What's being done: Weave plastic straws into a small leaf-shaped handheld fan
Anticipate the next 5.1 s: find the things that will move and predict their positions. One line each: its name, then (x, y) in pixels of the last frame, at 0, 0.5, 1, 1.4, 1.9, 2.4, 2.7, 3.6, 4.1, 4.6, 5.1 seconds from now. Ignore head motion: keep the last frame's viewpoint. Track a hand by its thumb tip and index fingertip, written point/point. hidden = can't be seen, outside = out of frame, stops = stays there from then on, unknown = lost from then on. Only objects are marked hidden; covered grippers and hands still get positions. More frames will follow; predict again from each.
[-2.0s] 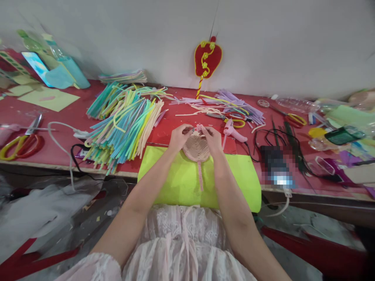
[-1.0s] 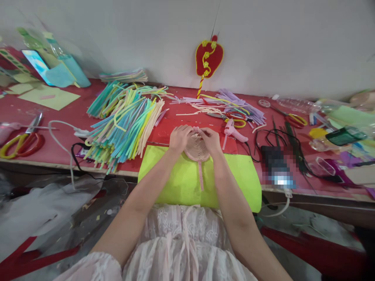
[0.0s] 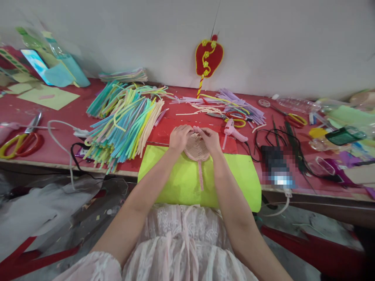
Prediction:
left hand: (195, 132)/(193, 133) (196, 133)/(195, 130) (193, 132)/(195, 131) (193, 131)/(195, 131) (193, 132)/(196, 130) (193, 132)/(195, 131) (193, 132)/(195, 131) (193, 130)/(195, 128) (193, 131)/(194, 131) (185, 129)/(182, 134) (190, 126)/(189, 121)
right hand: (198, 129)/(195, 130) (199, 129)/(196, 130) (199, 129)/(196, 131) (199, 129)/(196, 131) (199, 130)/(197, 132) (199, 130)/(196, 133) (198, 131)/(196, 133) (199, 130)/(197, 130) (197, 131)/(196, 132) (208, 126)/(204, 129) (212, 124)/(210, 125)

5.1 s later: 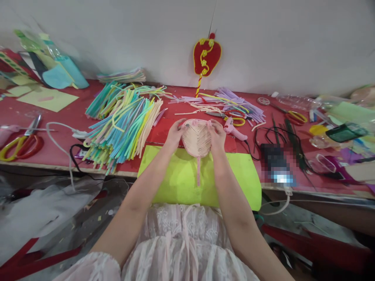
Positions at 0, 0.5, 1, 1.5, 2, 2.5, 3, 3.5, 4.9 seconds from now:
right hand: (210, 124)/(208, 124) (207, 124)/(205, 124) (209, 124)/(207, 123) (206, 125)/(205, 124) (205, 126)/(204, 125) (205, 126)/(204, 125) (206, 125)/(205, 124) (207, 124)/(206, 127) (199, 127)/(201, 126)

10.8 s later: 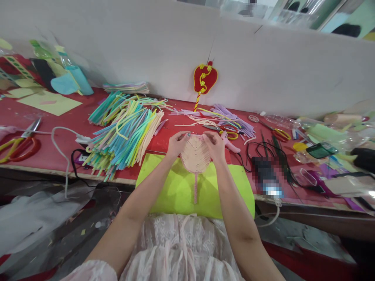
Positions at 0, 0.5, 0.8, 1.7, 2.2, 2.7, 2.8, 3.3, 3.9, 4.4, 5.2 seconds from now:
right hand: (205, 136)/(205, 134) (203, 138)/(205, 136) (204, 138)/(206, 137) (207, 138)/(208, 136) (206, 138)/(206, 137) (205, 139)/(206, 138) (205, 138)/(205, 138) (205, 139)/(205, 139) (205, 135)/(205, 137) (198, 141)/(198, 141) (199, 142)/(199, 143)

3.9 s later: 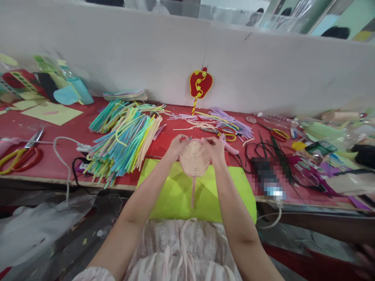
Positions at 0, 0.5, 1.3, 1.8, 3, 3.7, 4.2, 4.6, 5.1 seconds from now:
pink hot glue gun: (227, 145) (227, 145) (227, 145) (227, 145) (229, 126) (206, 139) stops
left hand: (191, 141)/(188, 140) (187, 144)/(184, 142) (187, 142)/(185, 140) (186, 141)/(186, 140) (187, 142)/(187, 142) (186, 148)/(185, 141) stops
right hand: (203, 139)/(203, 141) (196, 144)/(196, 145) (196, 145)/(197, 146) (197, 145)/(197, 145) (223, 131)/(224, 139) (203, 142)/(208, 151) (202, 144)/(207, 152) stops

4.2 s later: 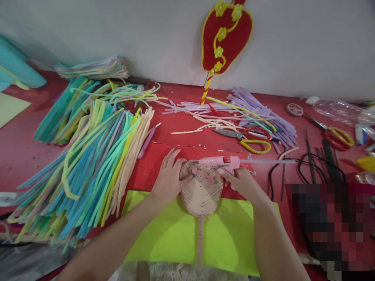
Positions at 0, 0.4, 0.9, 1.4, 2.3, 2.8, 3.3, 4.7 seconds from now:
pink hot glue gun: (223, 163) (223, 163) (223, 164) (217, 178) (222, 171) (222, 172) (221, 170) (223, 167)
right hand: (218, 170)/(224, 180) (218, 171)/(225, 182) (217, 173)/(222, 179) (220, 181)/(224, 185) (217, 178)/(225, 179) (216, 178)/(224, 180) (215, 177)/(220, 177) (216, 174)/(220, 177)

